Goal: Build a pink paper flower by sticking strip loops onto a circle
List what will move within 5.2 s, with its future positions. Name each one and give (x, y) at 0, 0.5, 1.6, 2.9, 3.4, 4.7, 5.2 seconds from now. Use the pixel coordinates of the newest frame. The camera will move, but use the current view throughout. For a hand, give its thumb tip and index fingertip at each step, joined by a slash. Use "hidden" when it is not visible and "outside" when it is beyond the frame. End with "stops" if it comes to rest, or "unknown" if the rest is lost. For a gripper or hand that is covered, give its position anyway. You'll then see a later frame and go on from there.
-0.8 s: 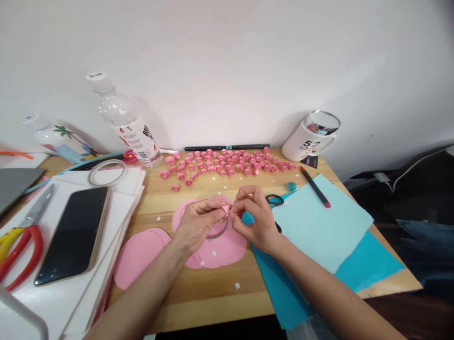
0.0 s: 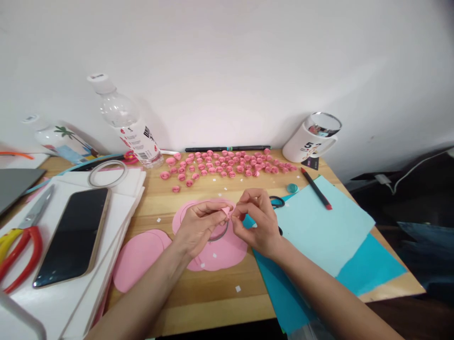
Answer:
small pink paper flower piece: (226, 211) (220, 205) (221, 203) (217, 200) (229, 212) (230, 214) (227, 211)
left hand: (228, 213)/(226, 207) (223, 210)/(220, 202) (223, 207)/(221, 201) (218, 203)/(217, 197) (225, 220)/(234, 216) (225, 226)/(236, 217) (227, 215)/(230, 212)
right hand: (236, 215)/(236, 219) (239, 212)/(240, 216) (245, 206)/(246, 212) (247, 201)/(243, 207) (252, 199)/(249, 207) (249, 200)/(246, 202) (249, 197)/(249, 202)

